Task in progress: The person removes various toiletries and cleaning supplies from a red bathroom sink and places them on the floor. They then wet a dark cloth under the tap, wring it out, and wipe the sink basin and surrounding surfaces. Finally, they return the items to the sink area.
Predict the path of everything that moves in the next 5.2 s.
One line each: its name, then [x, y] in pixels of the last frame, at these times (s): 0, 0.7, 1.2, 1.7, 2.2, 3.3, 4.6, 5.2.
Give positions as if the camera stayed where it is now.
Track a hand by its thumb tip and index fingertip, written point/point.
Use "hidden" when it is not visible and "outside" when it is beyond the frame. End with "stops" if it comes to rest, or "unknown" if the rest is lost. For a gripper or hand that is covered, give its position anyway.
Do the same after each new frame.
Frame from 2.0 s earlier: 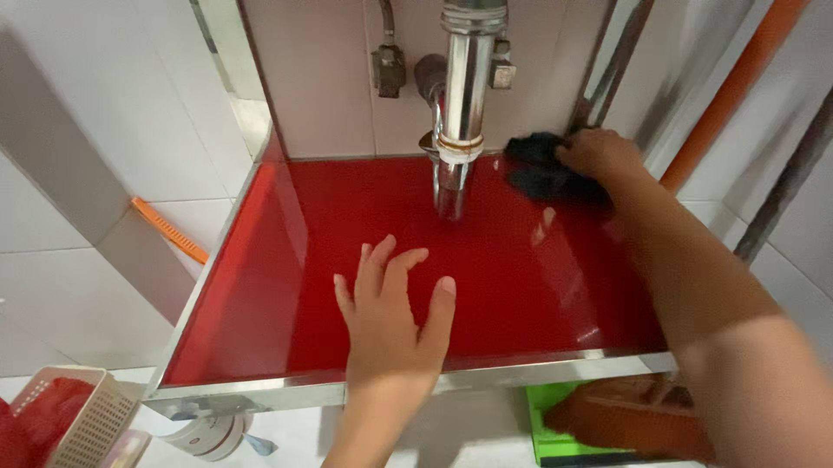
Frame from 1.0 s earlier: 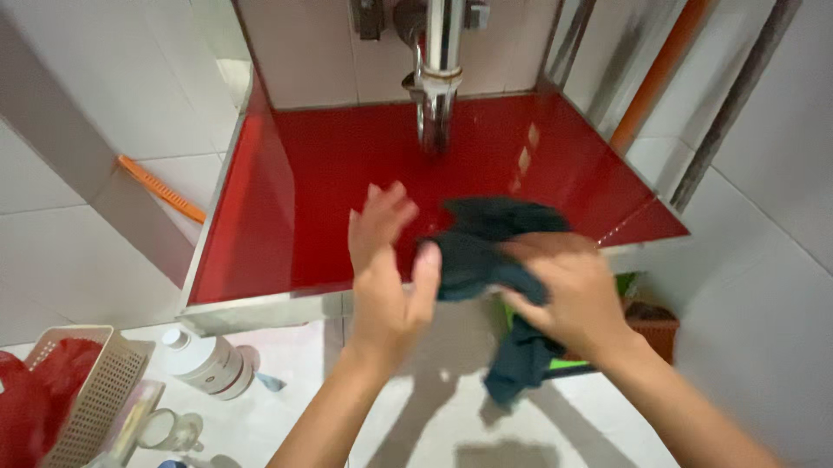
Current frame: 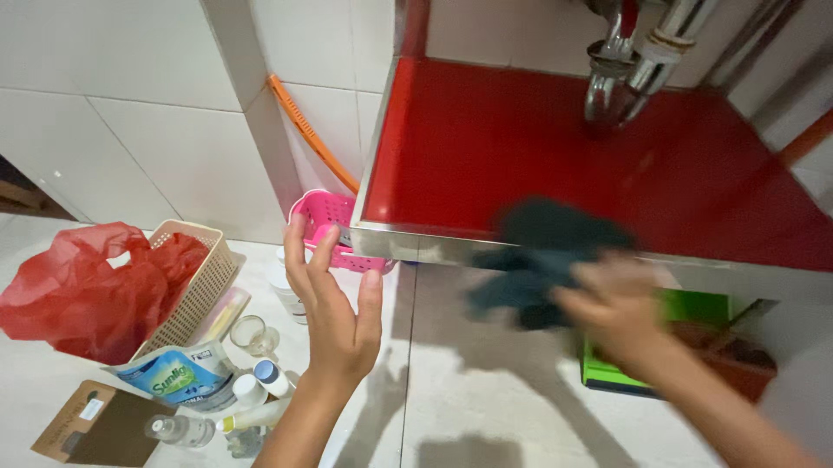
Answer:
dark green cloth: [547, 260] [391, 253] [375, 231] [770, 249] outside [517, 209] [448, 378] [473, 438]
large white alcohol bottle: [290, 292] [290, 292] [290, 292] [290, 292] [290, 292] [290, 292] [283, 257] [432, 450]
left hand: [373, 273]/[334, 229] [229, 210]/[235, 184] [250, 233]/[266, 212] [674, 322]/[665, 260] outside/[821, 203] [512, 333]/[491, 280] [308, 267]/[246, 231] [437, 456]/[448, 399]
right hand: [566, 295]/[556, 291] [361, 213]/[380, 193] [353, 210]/[388, 189] [809, 256]/[824, 240] [801, 158]/[788, 182] [482, 265]/[490, 226] [442, 344]/[447, 328] [436, 378]/[424, 356]

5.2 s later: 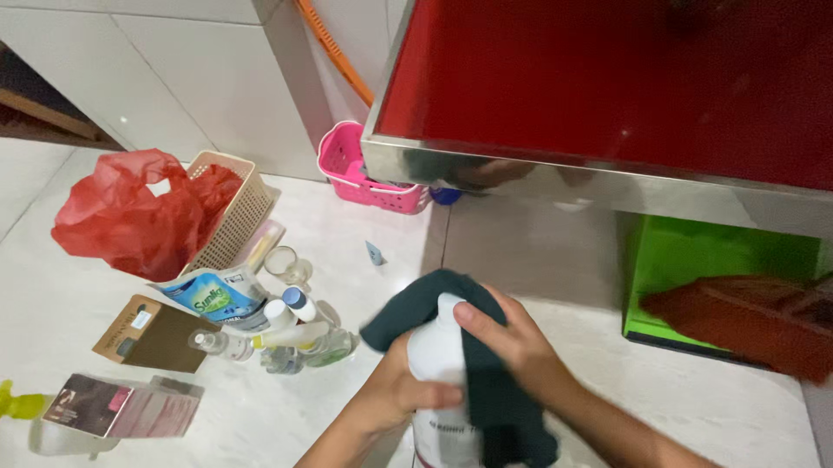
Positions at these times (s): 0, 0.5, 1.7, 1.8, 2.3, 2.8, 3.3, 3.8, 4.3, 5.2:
dark green cloth: [488, 377] [479, 375] [520, 396] [496, 401] [410, 364] [410, 364] [410, 364] [410, 364] [422, 375] [410, 354]
large white alcohol bottle: [442, 383] [440, 365] [451, 320] [435, 317] [476, 100] outside outside outside stops
blue and white dish soap pouch: [217, 298] [217, 298] [217, 298] [217, 298] [217, 298] [217, 298] [217, 298] [217, 298] [238, 291] [370, 346]
left hand: [448, 391]/[465, 338] [444, 365]/[442, 329] [479, 364]/[407, 269] [463, 350]/[392, 263] [495, 174]/[378, 13] [472, 35]/outside [470, 51]/outside [369, 115]/[350, 78] [202, 265]/[208, 273] [350, 298]/[366, 286]
right hand: [452, 313]/[442, 293] [441, 332]/[463, 330] [473, 428]/[452, 384] [462, 421]/[443, 366] [441, 286]/[508, 98] outside outside [457, 33]/outside [440, 427]/[419, 377] [418, 350]/[436, 282]

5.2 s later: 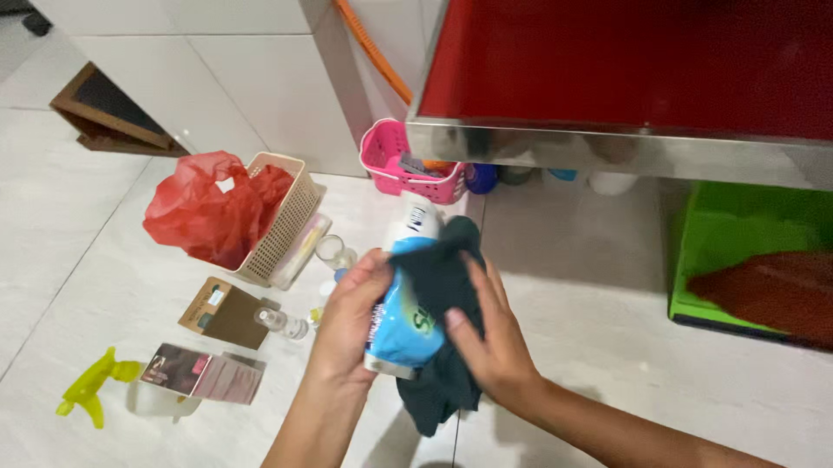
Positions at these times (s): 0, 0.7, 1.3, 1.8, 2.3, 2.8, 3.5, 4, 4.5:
dark green cloth: [442, 312] [589, 353] [586, 302] [496, 415] [485, 389] stops
blue and white dish soap pouch: [407, 299] [522, 341] [537, 327] [540, 286] [544, 270] outside outside outside outside
left hand: [389, 264]/[403, 255] [522, 311]/[518, 308] [506, 281]/[508, 277] [490, 245]/[496, 241] [522, 193]/[525, 205] outside [508, 82]/[502, 63] [508, 73]/[500, 54] [512, 68]/[504, 46]
right hand: [450, 309]/[464, 252] [539, 287]/[517, 290] [557, 300]/[536, 291] [495, 405]/[488, 380] [621, 378]/[587, 255] outside outside outside outside

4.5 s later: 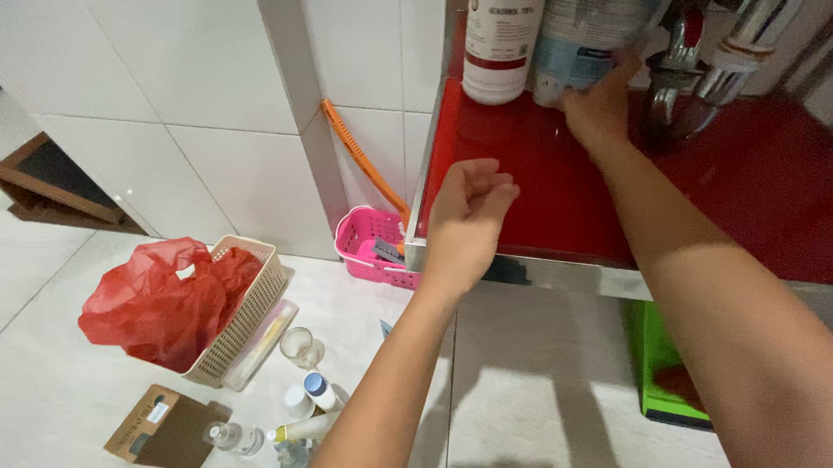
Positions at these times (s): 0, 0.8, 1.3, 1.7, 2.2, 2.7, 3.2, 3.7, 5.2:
dark green cloth: outside outside outside outside [424, 395] [515, 371] [463, 428] [471, 454] outside
blue and white dish soap pouch: [586, 45] hidden hidden hidden hidden hidden hidden hidden [595, 24]
clear spray bottle with yellow nozzle: [306, 430] [306, 430] [341, 427] [366, 432] [441, 462] [443, 420] [397, 384] [391, 392] [572, 242]
left hand: [506, 186]/[495, 165] [449, 241]/[452, 214] [309, 440]/[312, 413] [350, 424]/[348, 404] [430, 394]/[434, 376] [439, 336]/[431, 312] [329, 342]/[353, 312] [337, 340]/[369, 319] [604, 94]/[577, 75]
right hand: [571, 89]/[630, 39] [502, 180]/[521, 110] [346, 434]/[340, 408] outside [457, 398]/[434, 339] [487, 389]/[460, 339] [429, 454]/[431, 382] outside/[423, 431] [593, 311]/[597, 237]

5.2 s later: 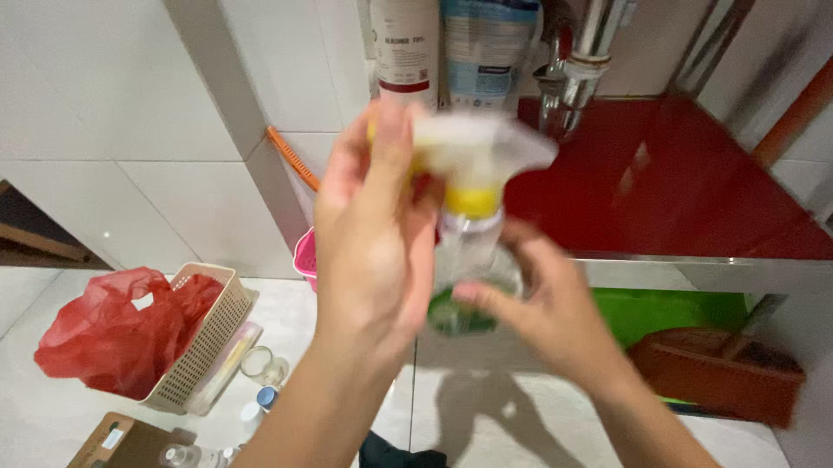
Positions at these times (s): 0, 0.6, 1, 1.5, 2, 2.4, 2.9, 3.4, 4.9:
dark green cloth: [397, 455] [397, 455] [397, 455] [397, 455] [397, 455] outside outside [254, 437] outside
clear spray bottle with yellow nozzle: [469, 241] [691, 120] [627, 71] [607, 90] hidden hidden hidden hidden [642, 153]
brown cardboard hair dye box: [124, 445] [124, 445] [124, 445] [124, 445] [124, 445] [124, 445] [117, 449] outside [448, 389]
left hand: [386, 123]/[401, 104] [596, 191]/[574, 167] [587, 187]/[564, 163] [562, 182]/[546, 165] [504, 292]/[495, 260] [242, 463]/[239, 449] outside/[80, 467] outside/[203, 426] [421, 308]/[549, 230]
right hand: [461, 297]/[471, 234] [683, 131]/[698, 94] [625, 83]/[649, 49] [612, 71]/[619, 69] [504, 232]/[499, 196] outside/[319, 453] outside outside/[263, 355] outside/[477, 368]

